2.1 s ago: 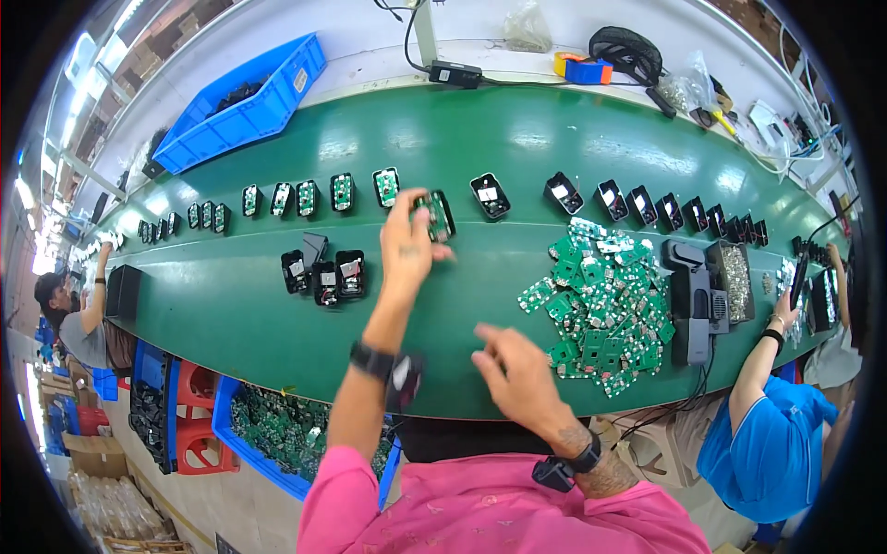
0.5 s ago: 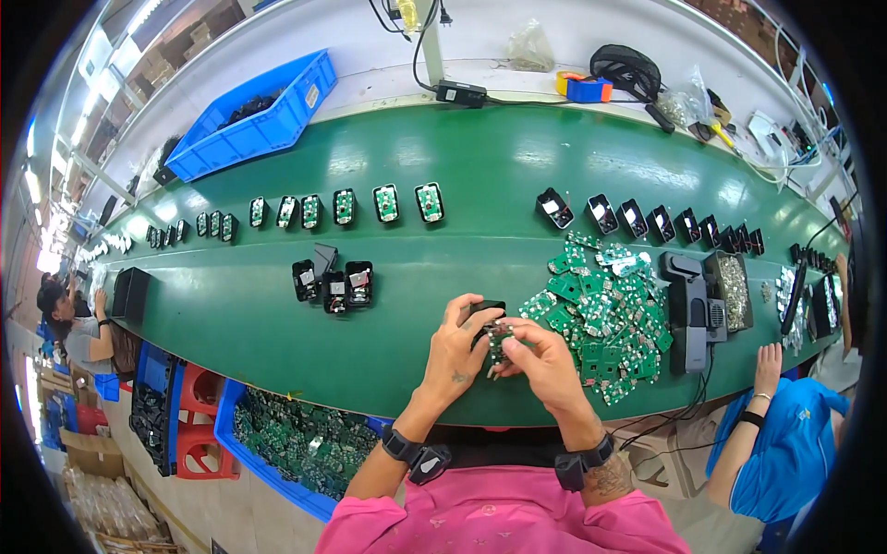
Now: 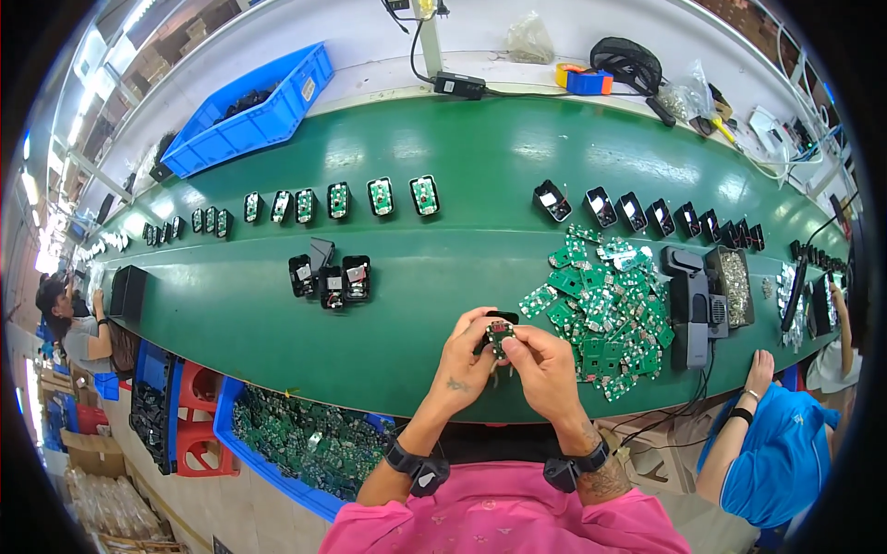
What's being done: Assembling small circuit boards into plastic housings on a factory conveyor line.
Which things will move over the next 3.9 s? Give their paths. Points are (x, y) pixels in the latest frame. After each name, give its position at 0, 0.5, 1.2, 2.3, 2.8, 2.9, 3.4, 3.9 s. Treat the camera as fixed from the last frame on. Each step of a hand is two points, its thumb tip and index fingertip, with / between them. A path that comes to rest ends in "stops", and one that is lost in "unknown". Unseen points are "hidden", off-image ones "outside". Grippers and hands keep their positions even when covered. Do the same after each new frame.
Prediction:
black plastic housing: (496, 325) (499, 353) (494, 355) (513, 355) (518, 350) (509, 346) (509, 349) (496, 344)
small green circuit board: (500, 337) (521, 336) (505, 351) (511, 353) (504, 359) (510, 354) (502, 367) (504, 358)
left hand: (496, 342)/(503, 323) (493, 352)/(503, 349) (489, 352)/(493, 340) (509, 369)/(503, 330) (513, 366)/(508, 333) (509, 364)/(500, 327) (495, 374)/(493, 328) (490, 369)/(501, 332)
right hand: (506, 342)/(499, 337) (534, 345)/(527, 329) (516, 357)/(507, 340) (521, 361)/(530, 336) (516, 364)/(516, 357) (526, 361)/(530, 357) (516, 379)/(520, 377) (507, 371)/(513, 373)

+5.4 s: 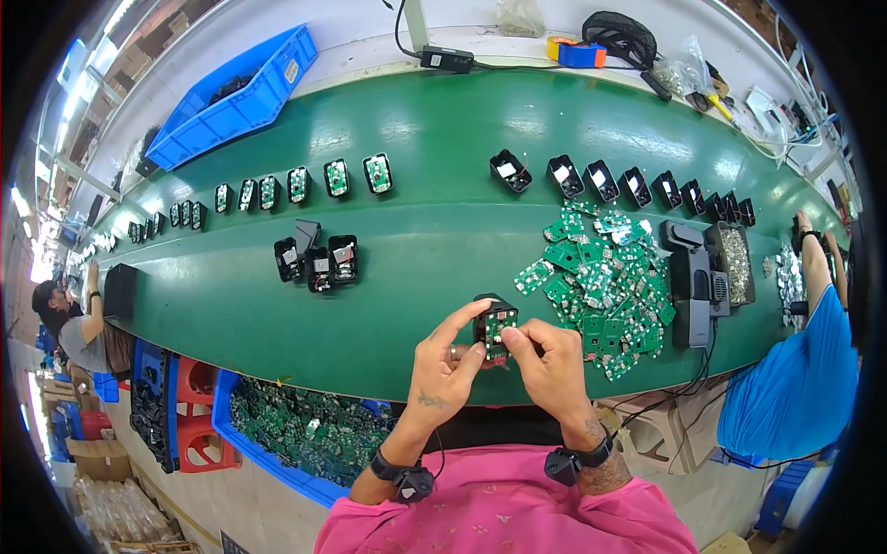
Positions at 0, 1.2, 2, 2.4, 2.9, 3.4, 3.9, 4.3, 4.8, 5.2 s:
black plastic housing: (495, 321) (442, 217) (434, 172) stops
black plastic housing: (510, 172) (510, 172) (517, 175) (490, 261) (493, 314) (496, 320) (520, 325) (520, 322) (546, 317) (546, 319)
small green circuit board: (498, 334) (439, 217) (434, 171) stops
small green circuit board: hidden hidden hidden (575, 207) (540, 309) (528, 314) (531, 330) (519, 327) (540, 333) (530, 331)
left hand: (479, 345)/(480, 300) (433, 217)/(432, 204) (509, 198)/(489, 151) (488, 289)/(480, 235) (504, 323)/(497, 303) (519, 324)/(514, 317) (516, 336)/(509, 299) (512, 323)/(514, 301) (535, 341)/(524, 301) (530, 339)/(521, 301)
right hand: (506, 331)/(517, 348) (473, 315)/(493, 274) (590, 215)/(584, 211) (592, 224)/(593, 224) (537, 315)/(535, 315) (533, 325)/(525, 326) (549, 337)/(535, 314) (550, 338)/(542, 324) (556, 332)/(561, 348) (547, 328)/(549, 314)

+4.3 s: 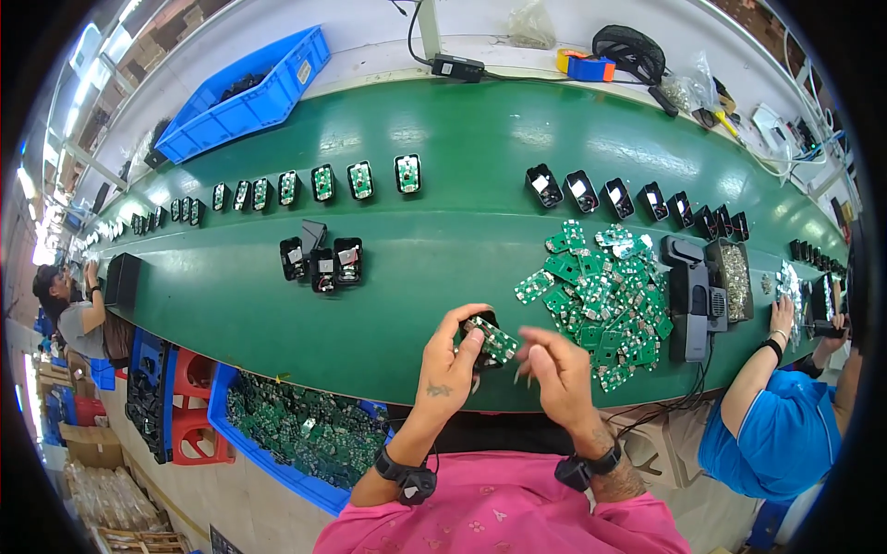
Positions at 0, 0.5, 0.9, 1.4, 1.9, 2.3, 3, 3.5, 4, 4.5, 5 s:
black plastic housing: (481, 337) (506, 333) (507, 336) (509, 333) (510, 330) (513, 335) (521, 337) (501, 316) (522, 329) stops
small green circuit board: (492, 341) (515, 348) (505, 345) (514, 343) (520, 344) (518, 351) (523, 354) (512, 335) (518, 349) (519, 348) (519, 337)
left hand: (484, 336)/(488, 313) (506, 357)/(499, 312) (503, 354)/(496, 313) (505, 350)/(492, 310) (502, 360)/(492, 309) (501, 363)/(511, 314) (512, 366)/(515, 315) (502, 347)/(488, 301) (521, 371)/(508, 314) (503, 352)/(503, 313) (501, 349)/(500, 307)
right hand: (524, 354)/(517, 339) (532, 348)/(538, 366) (521, 344)/(523, 329) (524, 356)/(526, 350) (527, 362)/(532, 360) (527, 365)/(533, 362) (535, 367)/(539, 370) (532, 342)/(541, 339) (532, 351)/(527, 358) (527, 357)/(529, 371) (526, 344)/(534, 361)

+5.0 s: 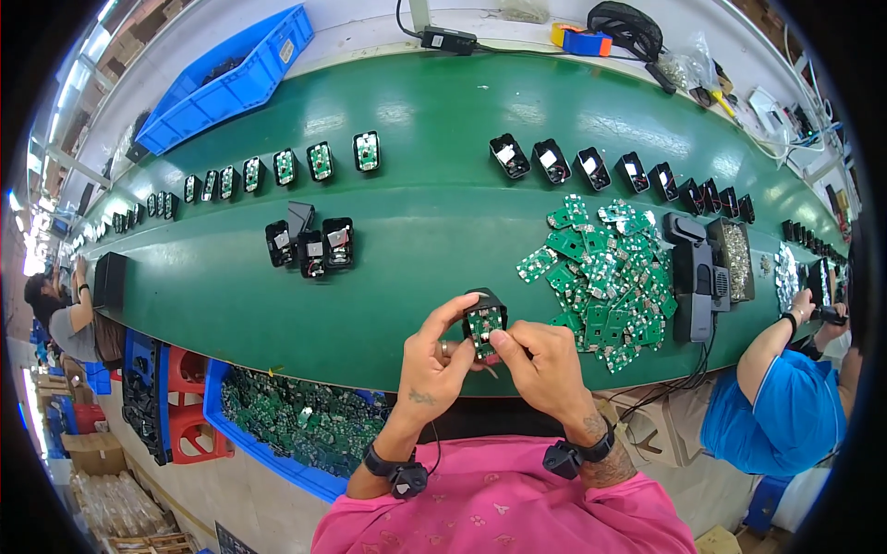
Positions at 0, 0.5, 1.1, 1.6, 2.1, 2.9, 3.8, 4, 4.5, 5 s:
black plastic housing: (485, 319) (474, 319) (442, 301) (411, 145) (427, 147) stops
black plastic housing: (509, 157) (509, 157) (509, 157) (509, 157) (512, 156) (483, 340) (521, 326) (517, 328) (531, 331) (529, 330)
small green circuit board: (485, 330) (474, 322) (442, 304) (412, 143) (427, 146) stops
small green circuit board: (536, 265) (536, 265) (536, 265) (536, 265) (482, 349) (537, 324) (539, 329) (536, 330) (557, 336) (567, 336)
left hand: (469, 340)/(466, 293) (468, 317)/(467, 293) (442, 293)/(440, 274) (406, 136)/(392, 121) (525, 176)/(488, 134) (471, 321)/(487, 328) (519, 358)/(511, 303) (514, 351)/(508, 304) (528, 355)/(522, 311) (522, 360)/(522, 312)
right hand: (494, 337)/(505, 354) (490, 325)/(486, 283) (459, 295)/(455, 261) (504, 315)/(528, 284) (471, 395)/(481, 362) (537, 345)/(535, 339) (549, 351)/(533, 334) (541, 356)/(529, 337) (540, 346)/(538, 335) (545, 361)/(551, 359)

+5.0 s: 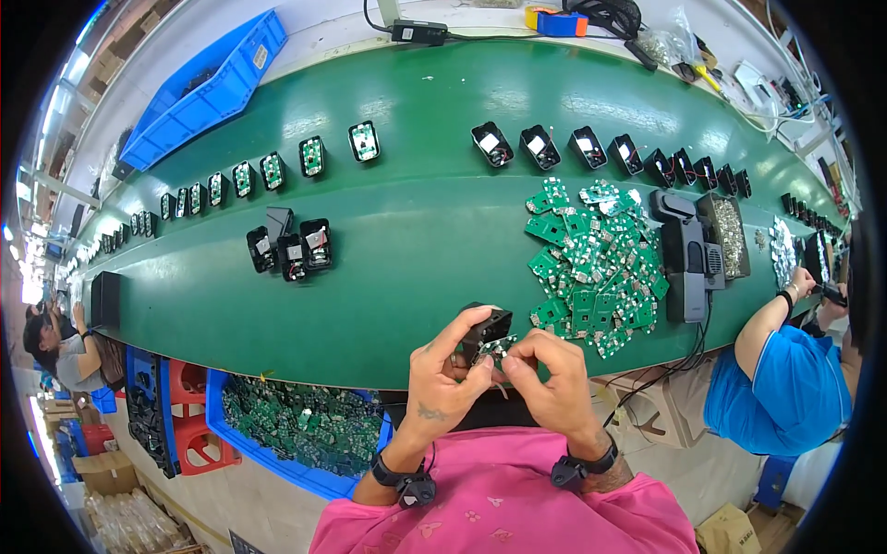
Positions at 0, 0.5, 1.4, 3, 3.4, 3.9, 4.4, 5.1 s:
black plastic housing: (485, 331) (500, 341) (496, 335) (507, 319) (523, 310) (513, 314) (506, 319) (488, 333)
small green circuit board: (496, 348) (501, 362) (503, 354) (525, 329) (522, 347) (515, 328) (504, 324) (487, 329)
left hand: (485, 362)/(482, 310) (490, 372)/(504, 321) (499, 366)/(500, 317) (510, 353)/(500, 299) (507, 333)/(517, 296) (492, 339)/(498, 285) (497, 315)/(493, 291) (476, 327)/(476, 303)
right hand: (510, 363)/(518, 360) (514, 372)/(519, 372) (516, 366)/(522, 368) (528, 349)/(529, 344) (529, 351)/(538, 359) (521, 331)/(531, 342) (514, 324)/(516, 284) (494, 329)/(488, 296)

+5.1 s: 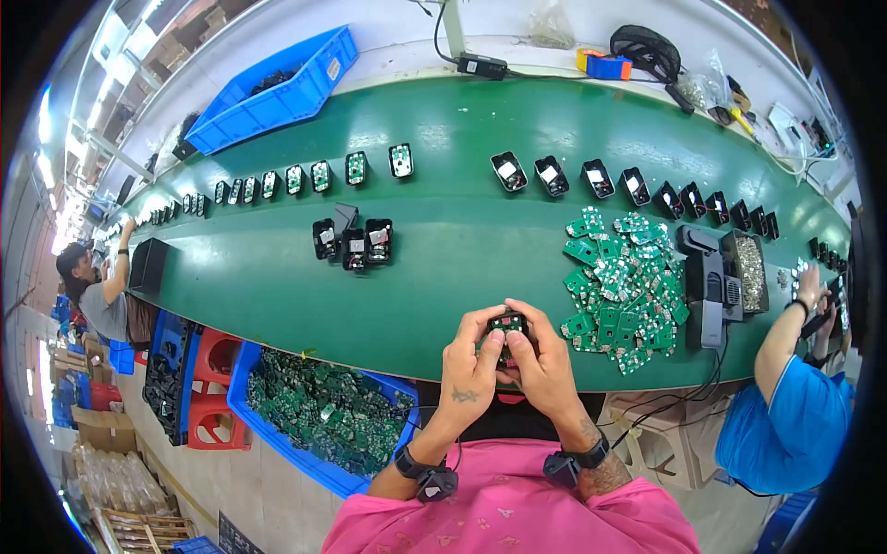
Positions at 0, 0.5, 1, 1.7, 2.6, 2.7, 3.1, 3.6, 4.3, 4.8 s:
black plastic housing: (506, 335) (499, 352) (431, 167) stops
black plastic housing: (509, 172) (509, 172) (509, 172) (484, 182) (490, 274) (490, 275) (503, 282) (498, 274) (510, 275) (505, 264)
small green circuit board: (506, 332) (499, 350) (431, 166) stops
small green circuit board: hidden hidden hidden hidden (535, 274) (529, 280) (518, 302) (521, 305) (522, 299) (526, 299)
left hand: (496, 331)/(499, 310) (484, 339)/(486, 317) (421, 162)/(418, 153) (495, 204)/(482, 182) (506, 295)/(516, 290) (506, 297)/(514, 289) (509, 312)/(520, 302) (513, 315)/(506, 265) (514, 311)/(509, 269) (515, 311)/(513, 261)
right hand: (512, 334)/(511, 305) (503, 346)/(507, 313) (491, 381)/(500, 382) (575, 251)/(570, 233) (554, 271)/(544, 263) (547, 281)/(536, 272) (531, 305)/(526, 290) (533, 307)/(536, 294) (535, 308)/(536, 303) (533, 315)/(536, 315)

